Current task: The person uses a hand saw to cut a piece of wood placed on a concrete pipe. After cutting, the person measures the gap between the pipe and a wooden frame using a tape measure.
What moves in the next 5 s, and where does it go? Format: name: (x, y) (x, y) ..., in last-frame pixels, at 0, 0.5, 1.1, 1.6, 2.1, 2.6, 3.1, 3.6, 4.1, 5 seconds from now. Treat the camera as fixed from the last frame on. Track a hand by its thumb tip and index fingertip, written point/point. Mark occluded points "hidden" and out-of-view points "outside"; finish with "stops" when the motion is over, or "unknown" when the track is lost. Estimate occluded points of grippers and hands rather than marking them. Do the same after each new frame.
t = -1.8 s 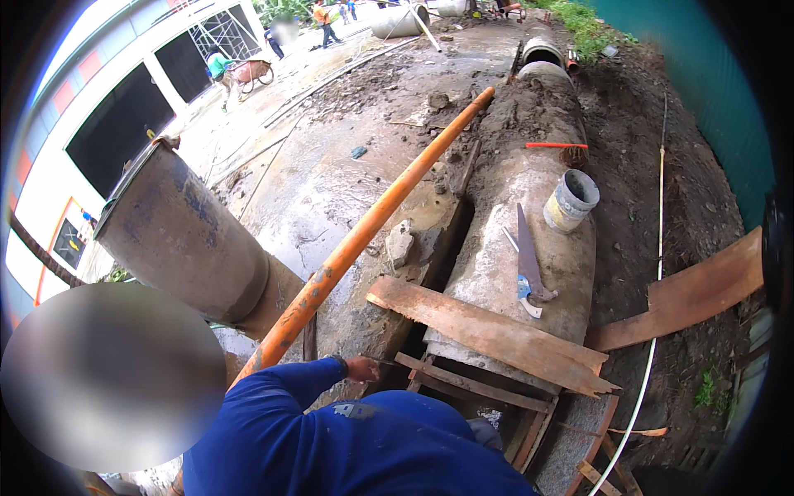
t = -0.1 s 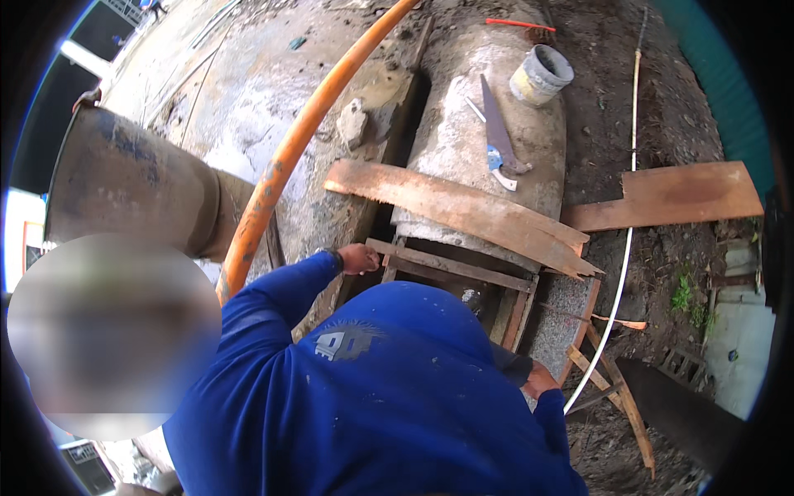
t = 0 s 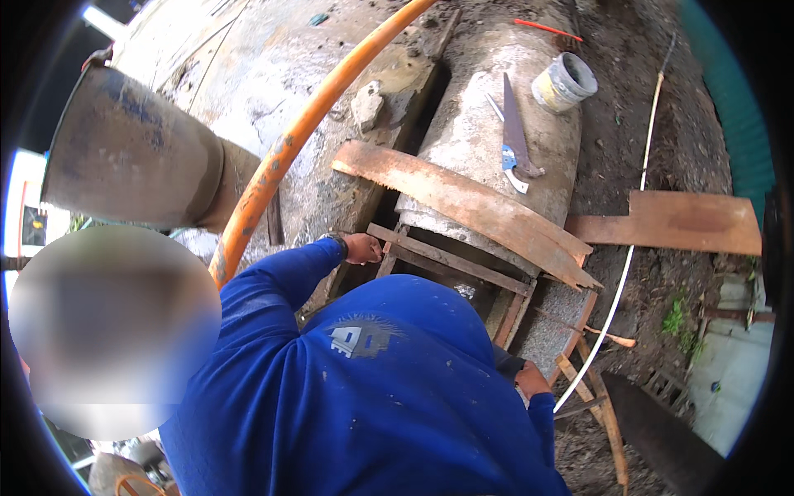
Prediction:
long plywood strip with splintered end: (469, 201) (469, 201) (461, 204) (455, 162) (448, 132) stops
yellow and black tape measure: hidden (537, 358) (537, 354) (537, 350) (529, 326) (493, 284) (528, 300) (559, 307) (549, 294) (518, 313)
left hand: (378, 262)/(377, 256) (410, 232)/(410, 234) (428, 198)/(431, 202) (402, 164)/(405, 161) (441, 202)/(445, 201) (487, 275)/(482, 277) (531, 285)/(524, 278) (549, 312)/(556, 286) (541, 321)/(554, 274) (512, 325)/(514, 304)
right hand: (508, 374)/(511, 368) (526, 365)/(533, 357) (529, 394)/(530, 395) (527, 357)/(529, 353) (521, 331)/(518, 322) (482, 291)/(483, 281) (518, 307)/(531, 271) (583, 292)/(555, 271) (568, 277)/(548, 266) (512, 327)/(505, 294)

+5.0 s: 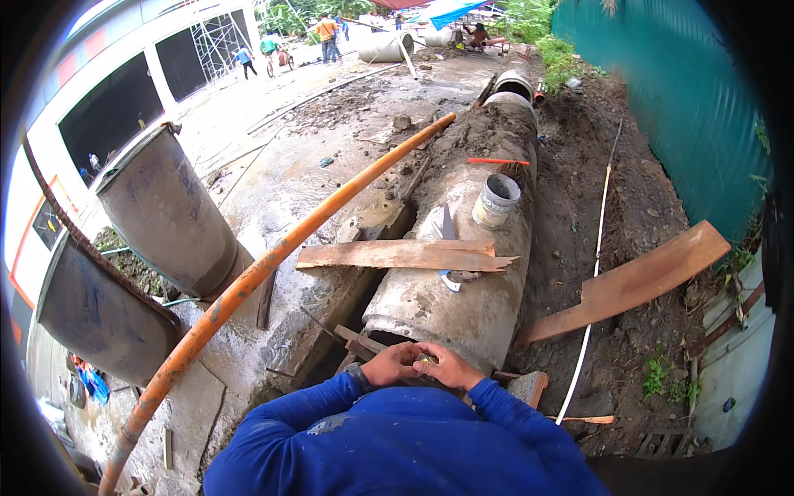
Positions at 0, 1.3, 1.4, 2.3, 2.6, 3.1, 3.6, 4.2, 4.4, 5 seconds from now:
yellow and black tape measure: (426, 361) (576, 387) (593, 391) (534, 408) (512, 409) (504, 390) (471, 340) (452, 335) (437, 324) (424, 331)
left hand: (421, 371)/(424, 357) (261, 258)/(264, 259) (252, 264)/(256, 265) (331, 316)/(335, 316) (335, 313)/(340, 316) (360, 327)/(366, 329) (366, 334)/(367, 334) (362, 340)/(365, 339) (361, 335)/(363, 334) (364, 348)/(366, 348)
right hand: (415, 365)/(415, 347) (564, 387)/(568, 390) (584, 397)/(589, 400) (544, 417)/(548, 424) (529, 426)/(532, 435) (557, 447)/(557, 459) (507, 366)/(511, 377) (462, 340)/(458, 351) (448, 332)/(443, 341) (412, 308)/(401, 318)

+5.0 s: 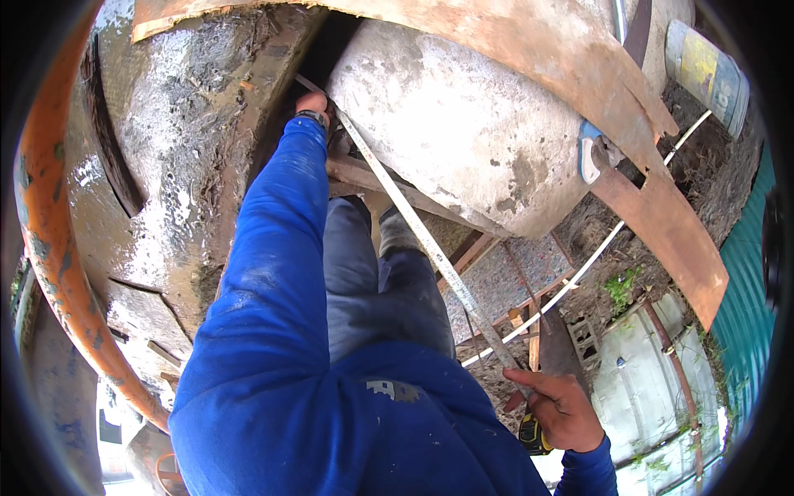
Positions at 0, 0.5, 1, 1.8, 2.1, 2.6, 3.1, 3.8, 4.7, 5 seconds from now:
yellow and black tape measure: (535, 434) (568, 433) (557, 429) (548, 426) (544, 420) (542, 420) (533, 420) (545, 394) (534, 386) (531, 405)
left hand: (322, 107)/(324, 105) (321, 107)/(322, 97) (317, 105)/(314, 88) (322, 105)/(314, 84) (324, 101)/(314, 81) (320, 98)/(313, 78) (320, 99)/(316, 84) (340, 98)/(339, 92) (351, 217)/(347, 204) (372, 189)/(363, 164)
right hand: (543, 403)/(512, 370) (566, 397)/(526, 359) (544, 375)/(500, 341) (532, 360)/(483, 324) (536, 359)/(485, 322) (532, 357)/(489, 324) (527, 359)/(487, 327) (533, 348)/(498, 316) (529, 347)/(500, 314) (527, 366)/(495, 328)

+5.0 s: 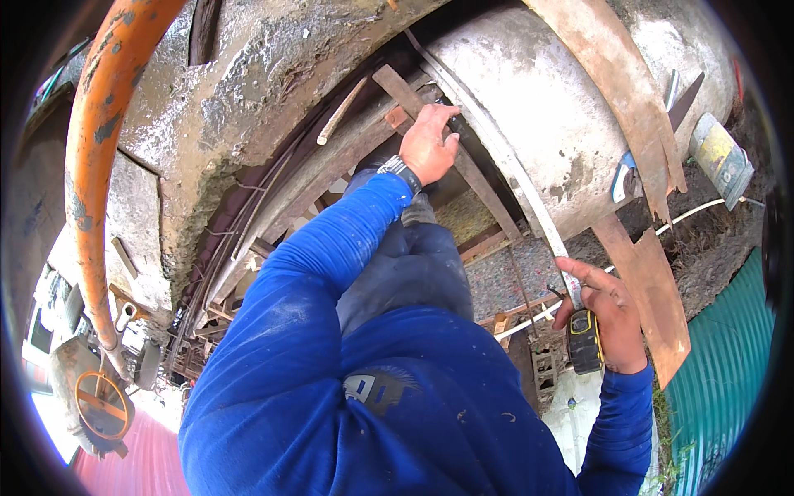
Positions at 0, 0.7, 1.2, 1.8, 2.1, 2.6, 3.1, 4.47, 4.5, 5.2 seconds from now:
yellow and black tape measure: (584, 341) (611, 325) (619, 299) (610, 286) (603, 285) (586, 285) (582, 286) (586, 284) (586, 282) (585, 273)
left hand: (454, 137)/(457, 114) (475, 110)/(473, 96) (469, 99)/(464, 86) (466, 99)/(463, 87) (464, 98)/(461, 85) (460, 99)/(458, 86) stops
right hand: (588, 298)/(560, 266) (601, 252)/(574, 270) (599, 206)/(575, 249) (582, 193)/(563, 234) (572, 190)/(554, 232) (548, 194)/(538, 228) (546, 200)/(536, 234) (542, 196)/(535, 233) (540, 193)/(534, 231) (537, 184)/(534, 226)

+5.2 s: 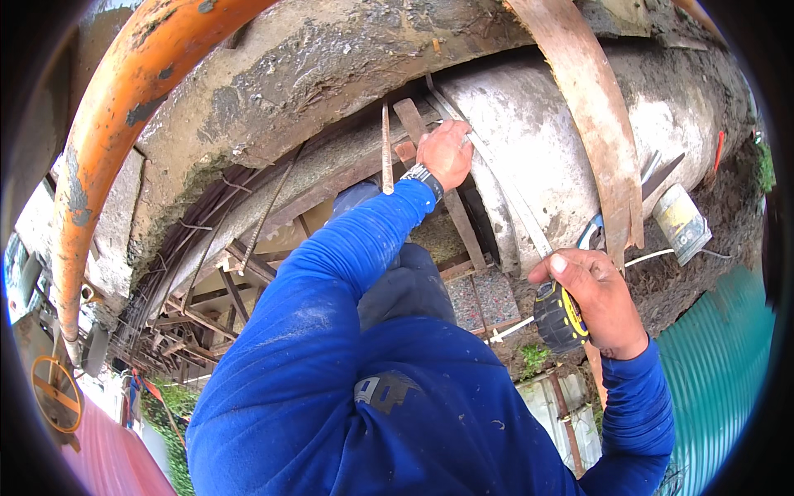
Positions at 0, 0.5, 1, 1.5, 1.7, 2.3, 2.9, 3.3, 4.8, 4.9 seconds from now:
yellow and black tape measure: (560, 316) (555, 318) (570, 426) (515, 428) (485, 415) (472, 398) (486, 342) (490, 340) (483, 360) (494, 363)
left hand: (469, 146)/(467, 131) (468, 146)/(467, 133) (498, 185)/(504, 173) (496, 283)/(498, 266) (486, 306)/(488, 289) (475, 326)/(475, 310) (397, 261)/(388, 243) (373, 295)/(355, 287) (367, 305)/(364, 299) (373, 323)/(370, 316)
right hand: (551, 261)/(537, 285) (546, 263)/(534, 289) (577, 401)/(562, 406) (517, 411)/(512, 411) (491, 405)/(488, 400) (476, 380)/(481, 368) (483, 343)/(481, 337) (486, 338)/(483, 331) (465, 352)/(462, 343) (476, 355)/(475, 345)

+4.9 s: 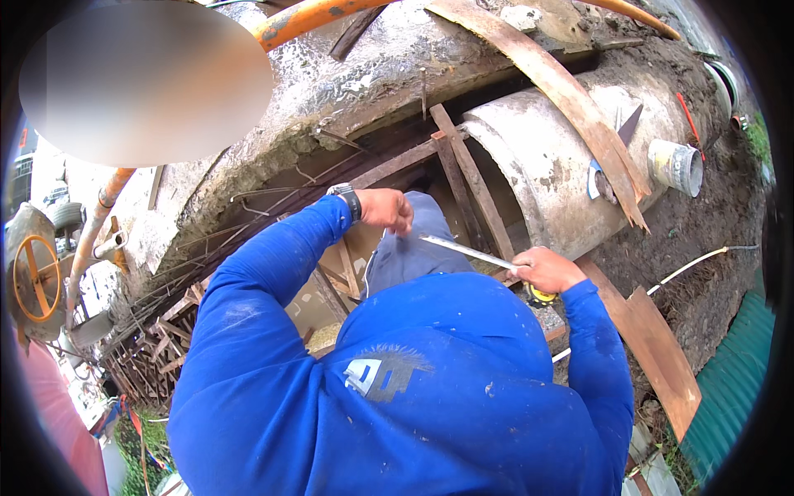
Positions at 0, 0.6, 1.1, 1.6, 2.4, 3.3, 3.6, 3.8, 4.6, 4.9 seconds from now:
yellow and black tape measure: (541, 291) (553, 324) (549, 318) (543, 303) (548, 292) (550, 250) (556, 268) (553, 272) (534, 331) (517, 381)
left hand: (407, 234)/(405, 236) (422, 243)/(413, 244) (445, 269)/(437, 271) (440, 276)/(443, 272) (442, 262)/(438, 263) (454, 179)/(450, 178) (467, 167)/(461, 169) (467, 162)/(465, 164) (545, 249)/(538, 258) (551, 241)/(537, 247)
right hand: (517, 274)/(514, 276) (530, 303)/(526, 304) (524, 295)/(527, 296) (522, 284)/(525, 285) (528, 272)/(529, 273) (543, 219)/(543, 222) (550, 228)/(550, 236) (550, 236)/(549, 245) (534, 304)/(524, 312) (515, 350)/(505, 357)

